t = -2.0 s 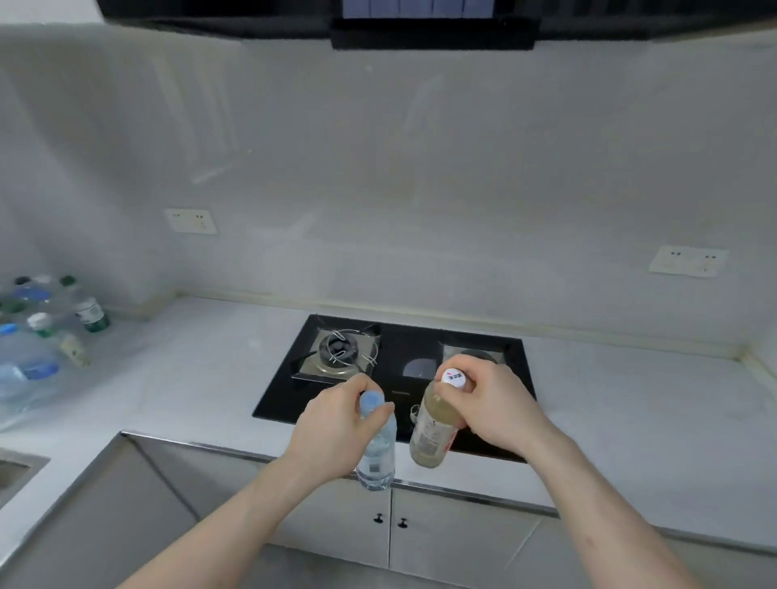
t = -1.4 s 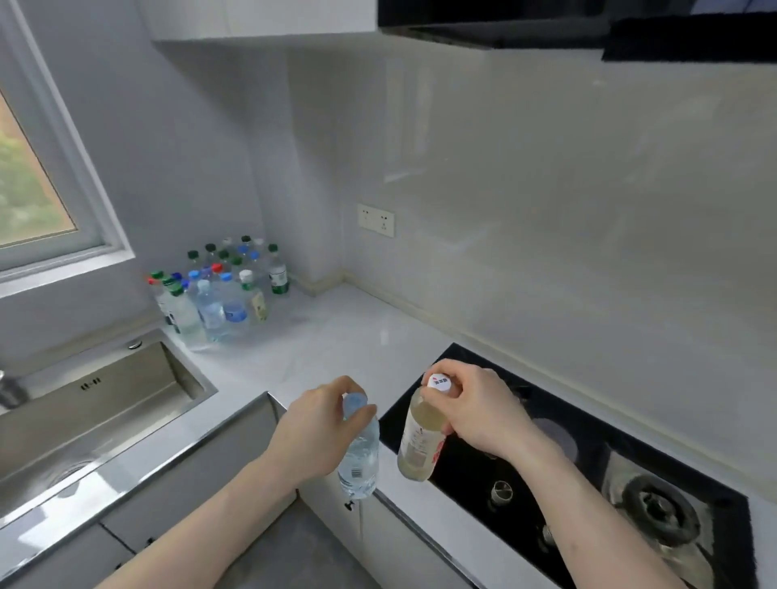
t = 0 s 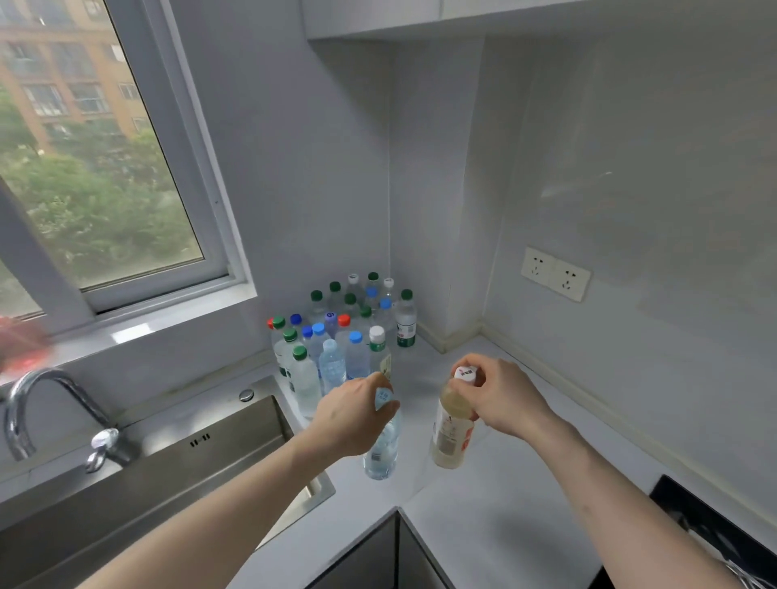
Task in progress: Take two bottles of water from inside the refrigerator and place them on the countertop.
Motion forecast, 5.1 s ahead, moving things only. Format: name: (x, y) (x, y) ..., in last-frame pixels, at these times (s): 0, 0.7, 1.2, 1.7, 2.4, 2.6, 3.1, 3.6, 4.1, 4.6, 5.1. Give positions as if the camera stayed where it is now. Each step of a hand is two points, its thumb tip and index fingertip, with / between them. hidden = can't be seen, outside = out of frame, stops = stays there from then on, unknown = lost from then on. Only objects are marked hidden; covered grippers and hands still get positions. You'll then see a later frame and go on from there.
light blue water bottle: (381, 440) (405, 362) (400, 348) (399, 346) (394, 342) (394, 342) (394, 342) hidden hidden hidden hidden
white-capped bottle of yellowish drink: (454, 421) (446, 349) (433, 332) (415, 333) (411, 333) (411, 333) (411, 333) hidden hidden hidden hidden
left hand: (397, 395)/(385, 391) (403, 339)/(401, 327) (395, 319)/(398, 310) (395, 313)/(393, 309) (393, 320)/(398, 309) (395, 337)/(400, 323) (440, 414)/(456, 401) outside unknown
right hand: (457, 381)/(456, 384) (444, 323)/(447, 324) (431, 308)/(435, 310) (420, 309)/(418, 309) (432, 318)/(428, 296) (441, 341)/(441, 317) (499, 460)/(517, 424) outside unknown

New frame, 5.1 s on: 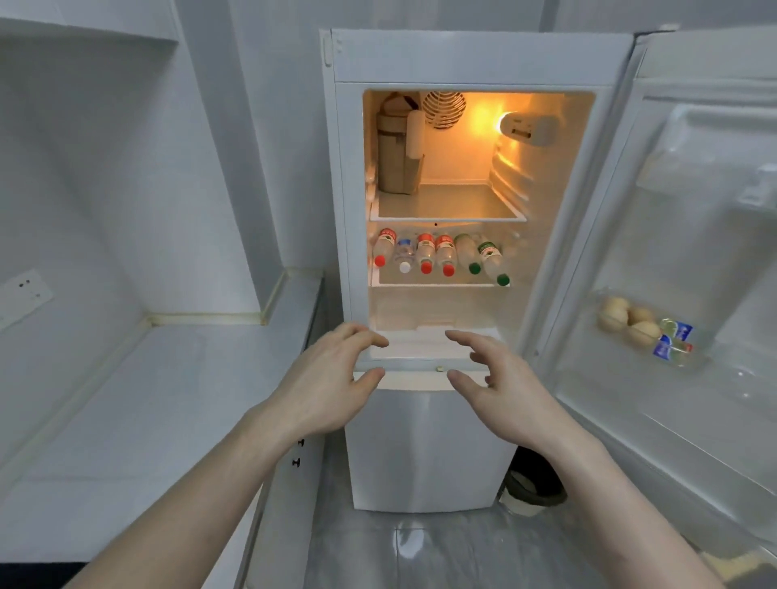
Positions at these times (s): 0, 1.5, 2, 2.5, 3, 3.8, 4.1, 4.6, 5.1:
green-capped water bottle: (467, 253) (469, 245) (470, 252) (469, 251) (470, 253) (404, 323) (347, 378) outside outside
green-capped water bottle: (493, 262) (491, 249) (492, 253) (492, 253) (496, 249) (451, 297) (397, 341) (193, 522) outside
left hand: (381, 365)/(386, 339) (478, 255)/(469, 261) (482, 260)/(473, 273) (473, 268)/(463, 275) (466, 256)/(455, 256) (400, 294)/(393, 300) (343, 348)/(335, 350) outside unknown
right hand: (452, 369)/(446, 329) (491, 276)/(502, 263) (492, 279)/(499, 273) (490, 279)/(493, 277) (486, 261)/(486, 261) (436, 276)/(440, 274) (388, 327)/(390, 324) (162, 512)/(164, 502) outside

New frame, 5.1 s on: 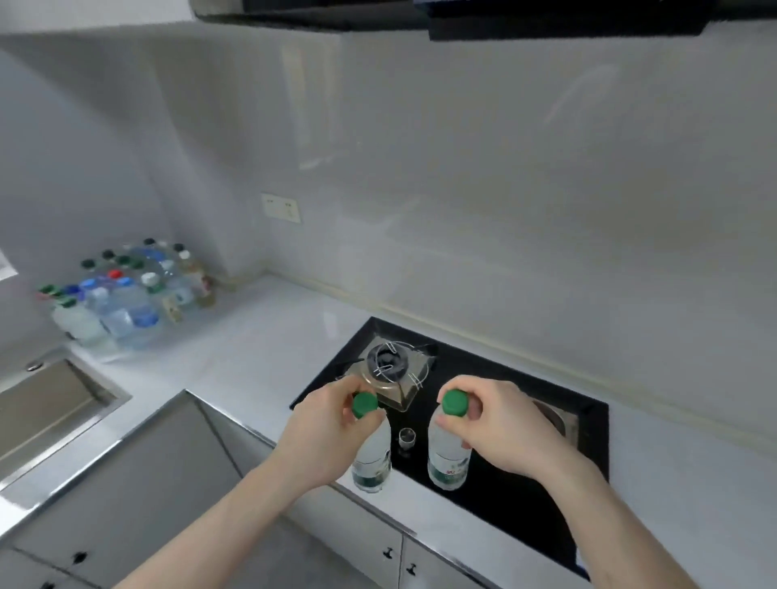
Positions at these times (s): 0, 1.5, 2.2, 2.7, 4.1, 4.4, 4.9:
green-capped water bottle: (370, 446) (62, 319) (49, 317) (57, 320) (53, 323) (53, 323) hidden
green-capped water bottle: (449, 444) (121, 292) (96, 298) (93, 306) (85, 313) (85, 313) hidden
left hand: (383, 410)/(374, 405) (74, 303)/(65, 304) (64, 305)/(56, 307) (71, 309)/(61, 310) (61, 276)/(66, 275) (134, 281)/(144, 273) (239, 370)/(265, 354)
right hand: (437, 416)/(445, 409) (114, 284)/(121, 278) (98, 289)/(105, 285) (94, 297)/(100, 293) (120, 278)/(124, 268) (170, 290)/(182, 273) (259, 414)/(295, 379)

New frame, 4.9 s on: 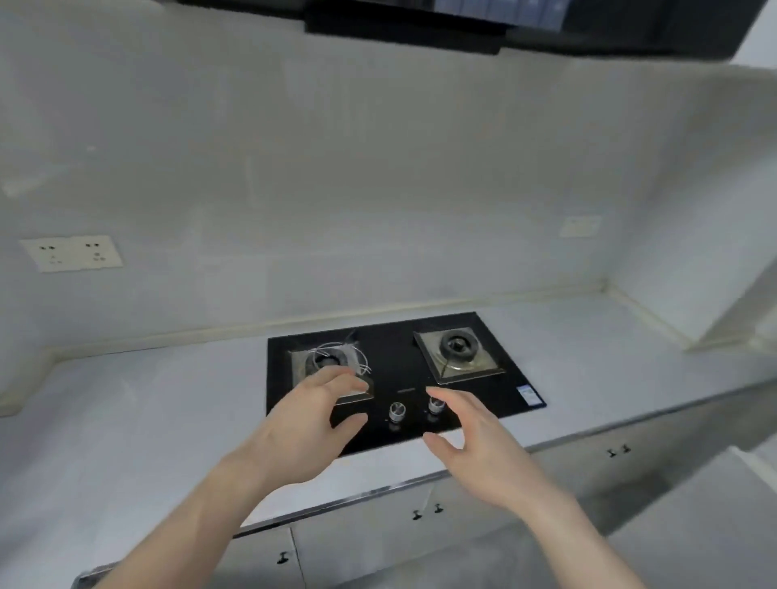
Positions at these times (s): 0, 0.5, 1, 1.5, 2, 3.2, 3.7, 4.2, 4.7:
left hand: (364, 410)/(368, 383) (728, 450)/(739, 420) outside outside outside outside outside outside outside
right hand: (426, 428)/(425, 382) outside outside outside outside outside outside outside outside

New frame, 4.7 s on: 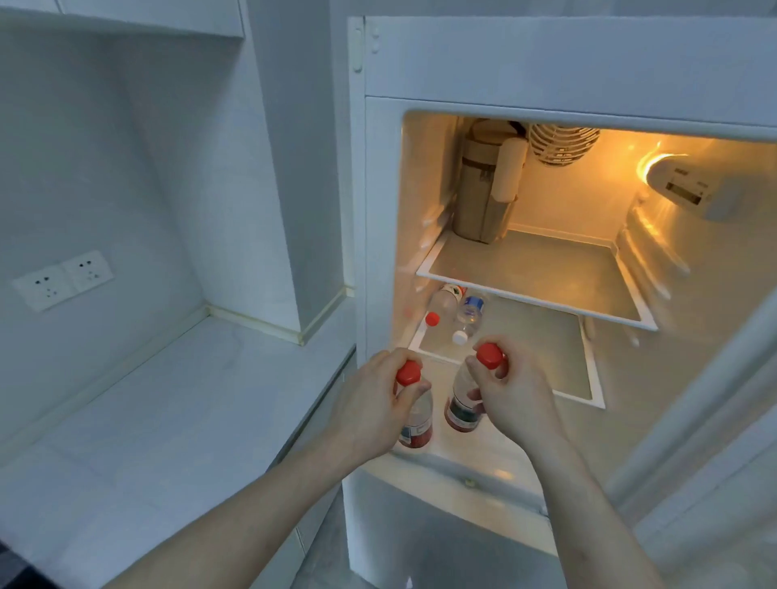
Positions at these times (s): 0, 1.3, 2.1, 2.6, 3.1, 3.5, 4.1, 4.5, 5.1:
red-capped water bottle: (414, 408) outside hidden hidden hidden hidden hidden hidden hidden
red-capped water bottle: (472, 391) outside hidden hidden hidden hidden hidden hidden hidden
left hand: (425, 378)/(420, 367) outside unknown
right hand: (467, 356)/(474, 346) outside unknown

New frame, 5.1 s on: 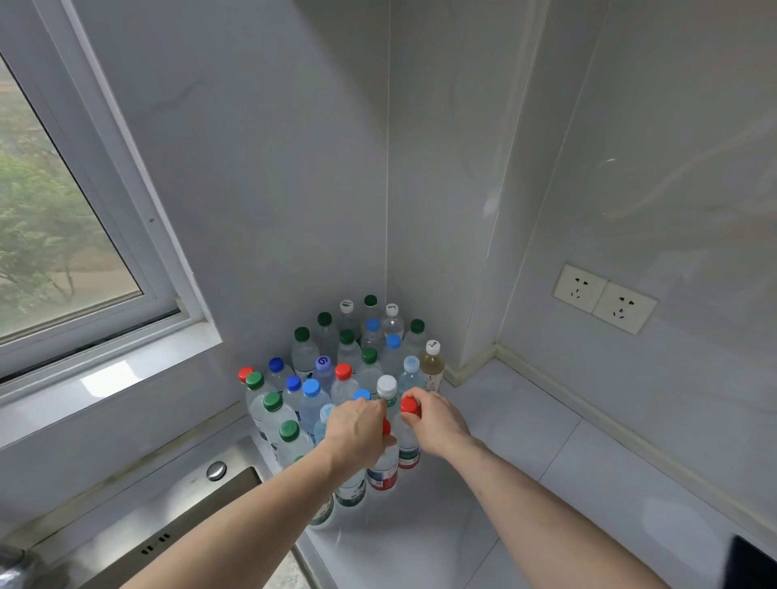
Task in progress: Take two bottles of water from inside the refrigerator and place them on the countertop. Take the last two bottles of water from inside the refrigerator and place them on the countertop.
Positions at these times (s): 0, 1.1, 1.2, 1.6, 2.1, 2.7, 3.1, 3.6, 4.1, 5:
red-capped water bottle: (382, 459) (373, 443) (373, 443) (373, 443) hidden hidden hidden hidden hidden hidden
red-capped water bottle: (408, 437) (401, 422) (401, 422) (401, 422) hidden hidden hidden hidden hidden hidden
left hand: (393, 431)/(376, 417) (505, 524)/(521, 493) (567, 563)/(586, 530) outside unknown
right hand: (400, 409)/(403, 402) (613, 577)/(606, 511) outside/(686, 565) unknown

